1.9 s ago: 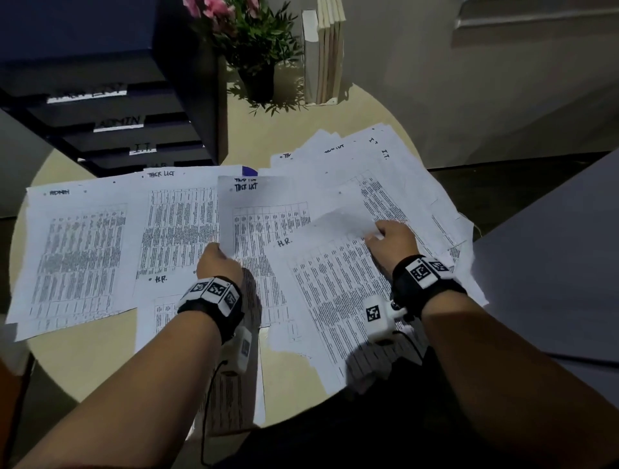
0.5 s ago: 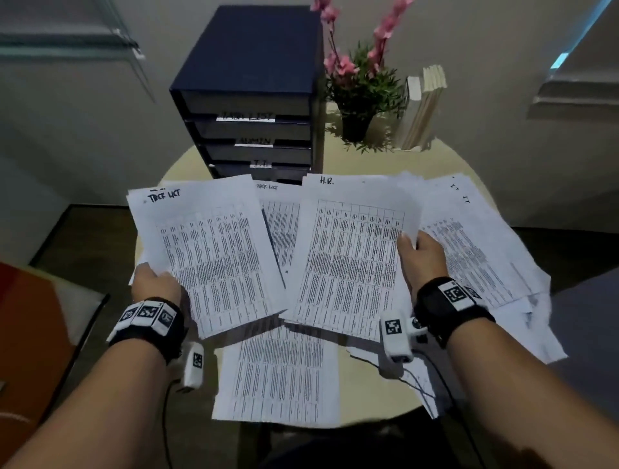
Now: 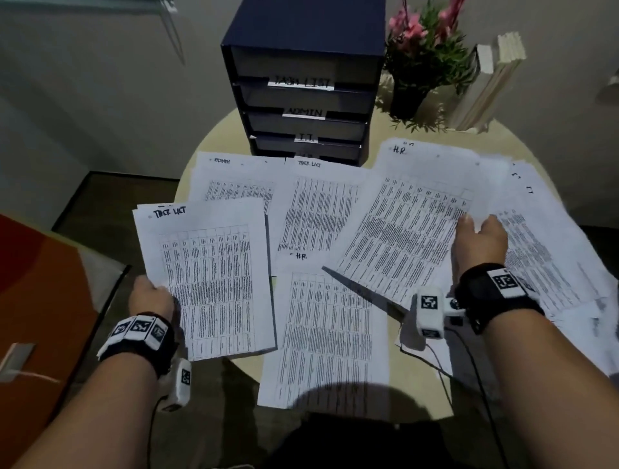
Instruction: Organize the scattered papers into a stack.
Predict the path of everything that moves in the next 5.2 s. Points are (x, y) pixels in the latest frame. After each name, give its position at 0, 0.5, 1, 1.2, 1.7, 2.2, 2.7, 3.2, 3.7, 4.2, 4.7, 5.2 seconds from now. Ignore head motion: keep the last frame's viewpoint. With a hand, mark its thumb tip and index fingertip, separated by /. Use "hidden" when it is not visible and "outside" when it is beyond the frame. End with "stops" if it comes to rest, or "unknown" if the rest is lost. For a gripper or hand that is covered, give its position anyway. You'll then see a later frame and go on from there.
printed sheets labeled TASK LIST: (208, 278) (205, 250) (243, 261) (236, 257) (231, 253) (294, 233) (327, 216) stops
printed sheets labeled H.R.: (411, 227) (374, 238) (348, 294) (320, 319) (307, 329) (314, 328) stops
printed sheets labeled ADMIN: (537, 253) (537, 253) (537, 253) (537, 253) (537, 253) (537, 253) (537, 253) (537, 253) (500, 255) (500, 288) (493, 320) (494, 310)
lined sheets labeled I.T.: hidden hidden hidden hidden hidden hidden hidden hidden hidden (458, 236) (458, 236) (451, 251)
left hand: (156, 292)/(161, 286) (156, 262)/(156, 254) (191, 261)/(193, 262) (183, 260)/(185, 257) (178, 255)/(181, 255) (244, 232)/(247, 232) (282, 249)/(283, 228) (308, 252)/(301, 223) (438, 265)/(437, 266) (459, 279)/(462, 269) (430, 283)/(401, 256) (412, 270)/(395, 244)
right hand: (469, 214)/(468, 217) (429, 220)/(431, 236) (387, 261)/(397, 268) (358, 297)/(375, 258) (339, 303)/(348, 279) (332, 245)/(344, 227) (373, 243)/(368, 228) (385, 249)/(381, 232) (506, 296)/(505, 270) (550, 271)/(576, 248) (548, 276)/(551, 284) (564, 273)/(564, 275)

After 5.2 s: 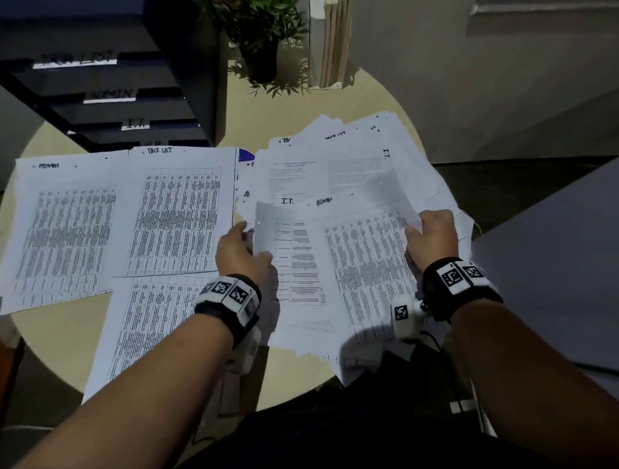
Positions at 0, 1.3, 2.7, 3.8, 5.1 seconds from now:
printed sheets labeled ADMIN: (372, 271) (368, 288) (396, 212) (285, 256) (256, 267)
lined sheets labeled I.T.: (290, 227) (284, 276) (254, 223) (222, 186) (197, 178)
left hand: (266, 252)/(248, 227) (273, 268)/(262, 253) (219, 219)/(217, 218) (246, 236)/(239, 227) (210, 245)/(204, 233)
right hand: (413, 226)/(416, 227) (402, 242)/(408, 218) (454, 208)/(454, 203) (348, 218)/(341, 222) (369, 233)/(392, 227)

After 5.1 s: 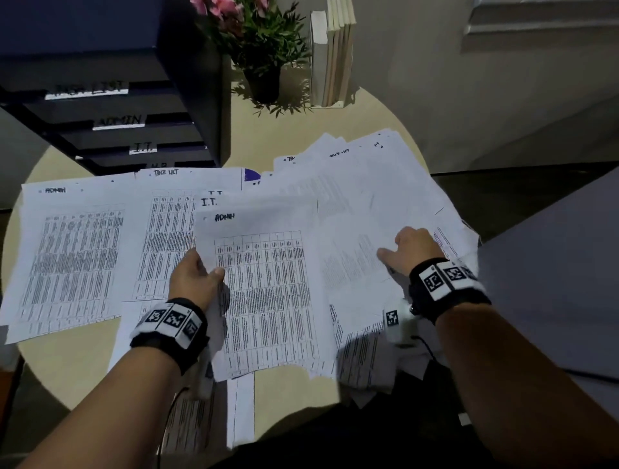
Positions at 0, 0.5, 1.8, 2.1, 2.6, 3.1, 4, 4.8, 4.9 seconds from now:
printed sheets labeled ADMIN: (266, 288) (305, 275) (169, 236) (154, 258) (162, 269) (201, 272) (300, 294) (329, 295) (329, 295)
lined sheets labeled I.T.: (208, 203) (299, 283) (48, 160) (41, 185) (55, 195) (98, 213) (244, 206) (263, 277) (260, 279)
I.T. sheet with publisher heading: (363, 261) (363, 261) (339, 281) (333, 296) (336, 291) (329, 259) (250, 192) (261, 197) (259, 197)
left hand: (219, 267)/(214, 255) (244, 262)/(255, 257) (114, 237)/(106, 223) (104, 258)/(93, 242) (113, 267)/(105, 250) (144, 276)/(133, 260) (251, 268)/(250, 266) (259, 273)/(254, 268) (260, 275)/(252, 274)
right hand: (377, 250)/(399, 243) (382, 264)/(391, 255) (374, 287)/(345, 244) (348, 259)/(332, 226) (338, 267)/(343, 227) (339, 245)/(358, 216) (363, 277)/(360, 275) (377, 264)/(372, 258) (375, 267)/(373, 252)

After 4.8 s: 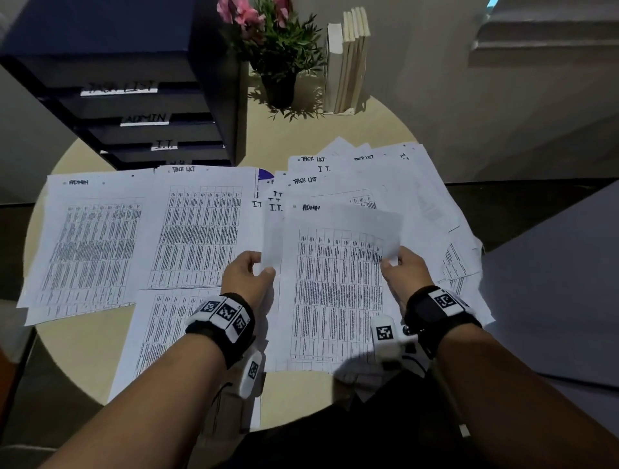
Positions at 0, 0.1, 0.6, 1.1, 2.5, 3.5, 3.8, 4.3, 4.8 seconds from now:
printed sheets labeled ADMIN: (337, 290) (337, 292) (348, 294) (304, 308) (144, 302) (30, 309) outside outside outside
lined sheets labeled I.T.: (274, 271) (271, 272) (273, 279) (224, 265) (95, 322) (50, 309) (50, 309) (93, 352) (88, 359)
left hand: (270, 267)/(265, 261) (271, 268)/(264, 267) (269, 278)/(252, 239) (197, 300)/(197, 251) (32, 329)/(9, 296) (114, 313)/(109, 282) (50, 289)/(49, 268) (31, 341)/(33, 322) (29, 351)/(29, 333)
right hand: (384, 263)/(379, 256) (382, 266)/(380, 251) (389, 258)/(390, 253) (360, 251)/(356, 242) (298, 257)/(291, 252) (197, 282)/(221, 267) (174, 271)/(179, 262) (135, 264)/(129, 247) (124, 286)/(117, 280)

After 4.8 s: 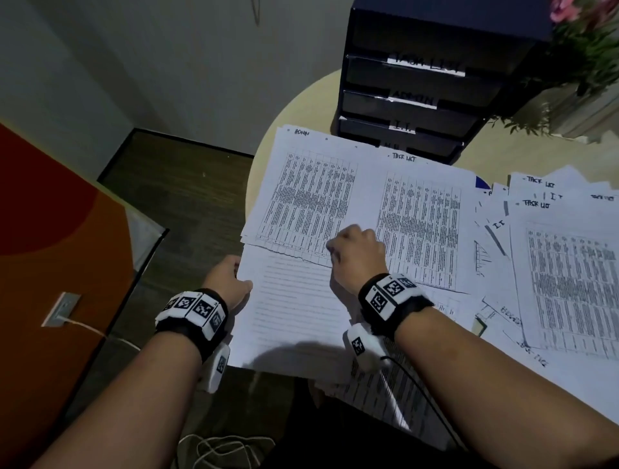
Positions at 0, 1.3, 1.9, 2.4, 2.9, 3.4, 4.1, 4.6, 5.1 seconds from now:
lined sheets labeled I.T.: (290, 309) (298, 316) (300, 274) (408, 233) (321, 236) (294, 284) (309, 271) stops
left hand: (247, 284)/(244, 266) (254, 287)/(225, 242) (258, 236)/(228, 234) (257, 240)/(245, 227) (287, 199)/(300, 221) (258, 275)/(248, 259) (291, 258)/(278, 232) (474, 287)/(464, 267) (542, 281)/(508, 272)
right hand: (341, 254)/(330, 245) (336, 288)/(328, 253) (336, 310)/(320, 281) (483, 226)/(480, 223) (374, 281)/(353, 272) (391, 360)/(381, 322) (422, 314)/(415, 289) (595, 324)/(595, 303) outside

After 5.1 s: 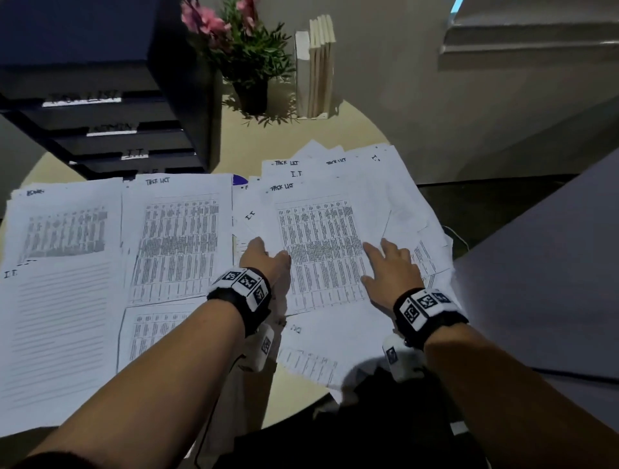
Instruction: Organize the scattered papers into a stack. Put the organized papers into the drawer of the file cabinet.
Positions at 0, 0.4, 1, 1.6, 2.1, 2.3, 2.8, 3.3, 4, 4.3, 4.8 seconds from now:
single table sheet labeled TASK LIST: (324, 247) (341, 273) (381, 270) (379, 269) (380, 275) (391, 254) (376, 228) (371, 267) (354, 300) (359, 271) (391, 322)
single table sheet labeled ADMIN: hidden hidden (299, 248) (297, 196) (287, 216) (218, 237) (170, 291) (280, 187) (287, 193) (266, 148) (333, 232)
left hand: (284, 252)/(267, 253) (297, 282)/(295, 272) (284, 271)/(260, 243) (232, 211)/(242, 206) (225, 184)/(231, 177) (193, 178)/(196, 164) (183, 207)/(185, 191) (215, 238)/(208, 224) (250, 238)/(236, 226) (225, 145)/(230, 138) (344, 292)/(335, 290)
right hand: (364, 274)/(367, 241) (368, 243)/(390, 216) (411, 231)/(413, 230) (408, 228)/(409, 227) (399, 237)/(397, 240) (424, 217)/(424, 221) (424, 197)/(420, 193) (410, 232)/(404, 227) (374, 248)/(372, 237) (403, 233)/(395, 222) (423, 268)/(420, 262)

